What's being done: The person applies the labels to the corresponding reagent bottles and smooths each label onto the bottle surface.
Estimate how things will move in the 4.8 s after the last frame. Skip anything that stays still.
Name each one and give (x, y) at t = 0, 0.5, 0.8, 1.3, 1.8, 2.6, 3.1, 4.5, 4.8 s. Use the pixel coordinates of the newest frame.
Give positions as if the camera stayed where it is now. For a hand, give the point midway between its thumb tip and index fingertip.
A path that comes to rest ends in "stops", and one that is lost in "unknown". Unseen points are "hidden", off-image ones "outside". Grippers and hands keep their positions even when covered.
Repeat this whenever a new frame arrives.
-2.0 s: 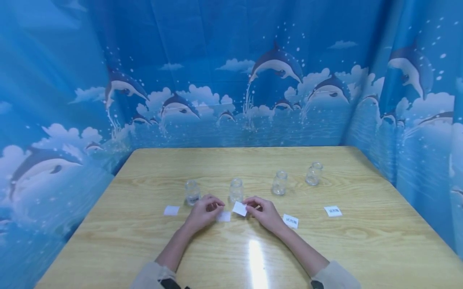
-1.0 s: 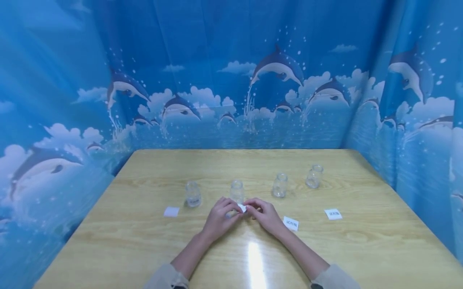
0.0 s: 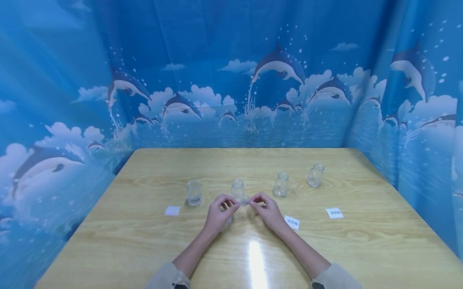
left hand: (237, 204) (237, 205) (238, 206) (236, 204) (232, 201) (233, 199) (233, 196) stops
right hand: (249, 203) (250, 201) (248, 203) (246, 202) (243, 199) stops

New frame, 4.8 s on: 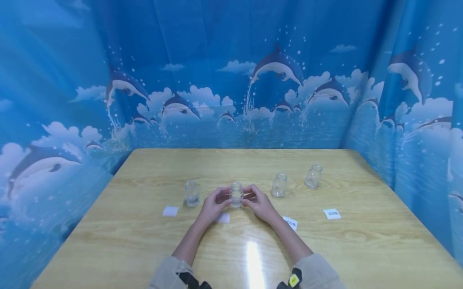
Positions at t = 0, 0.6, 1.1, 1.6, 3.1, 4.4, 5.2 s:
left hand: (230, 195) (230, 195) (230, 194) (230, 194) (232, 181) (277, 186) (279, 189)
right hand: (242, 197) (237, 198) (243, 197) (238, 197) (254, 191) (286, 186) (288, 188)

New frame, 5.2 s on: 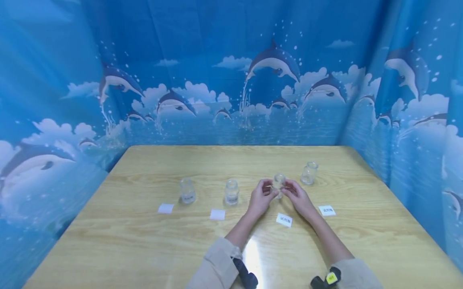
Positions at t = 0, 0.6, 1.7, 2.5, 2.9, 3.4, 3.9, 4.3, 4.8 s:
left hand: (275, 186) (277, 191) (280, 217) (282, 215) stops
right hand: (283, 186) (286, 191) (287, 217) (289, 214) (289, 209) (289, 208) (288, 208) (282, 213) (285, 211)

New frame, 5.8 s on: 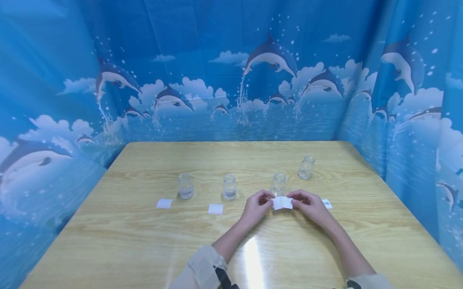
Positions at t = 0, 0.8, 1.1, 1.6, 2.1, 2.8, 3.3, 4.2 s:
printed adhesive label: (287, 202) (295, 198) (294, 199) (294, 200) (293, 201) (294, 200) (295, 198) (291, 195)
white label backing paper: (278, 203) (283, 211) (284, 218) stops
left hand: (273, 200) (277, 207) (279, 213) (280, 215) (292, 208) (293, 203) (290, 198) (283, 196)
right hand: (290, 199) (301, 195) (299, 196) (298, 197) (296, 197) (296, 196) (294, 201) (296, 197)

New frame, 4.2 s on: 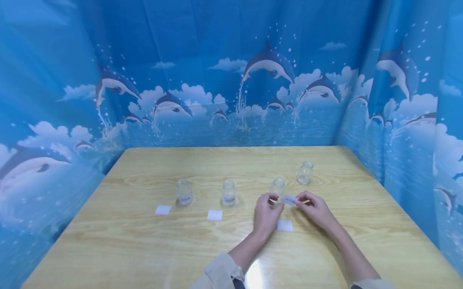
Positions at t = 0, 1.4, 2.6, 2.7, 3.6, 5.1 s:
printed adhesive label: (290, 200) (280, 196) stops
left hand: (282, 200) (274, 196) (274, 196) (273, 197) (274, 190) (273, 192)
right hand: (295, 201) (285, 198) stops

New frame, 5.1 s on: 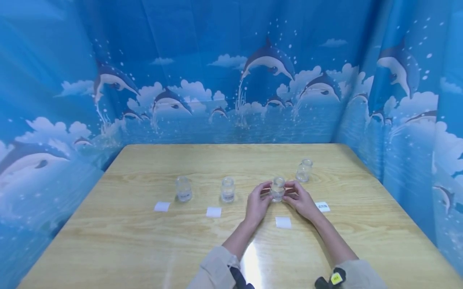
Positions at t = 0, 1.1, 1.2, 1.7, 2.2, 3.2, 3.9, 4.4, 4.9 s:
small clear glass bottle: (304, 170) (304, 170) (304, 170) (304, 170) (304, 170) (304, 170) (305, 169) (305, 169) (310, 178)
left hand: (272, 190) (273, 189) (273, 189) (272, 188) (271, 189) (268, 182) (307, 166) (304, 169) (307, 176)
right hand: (283, 192) (282, 192) (282, 192) (283, 192) (283, 193) (301, 181) (319, 165) (312, 169) (315, 176)

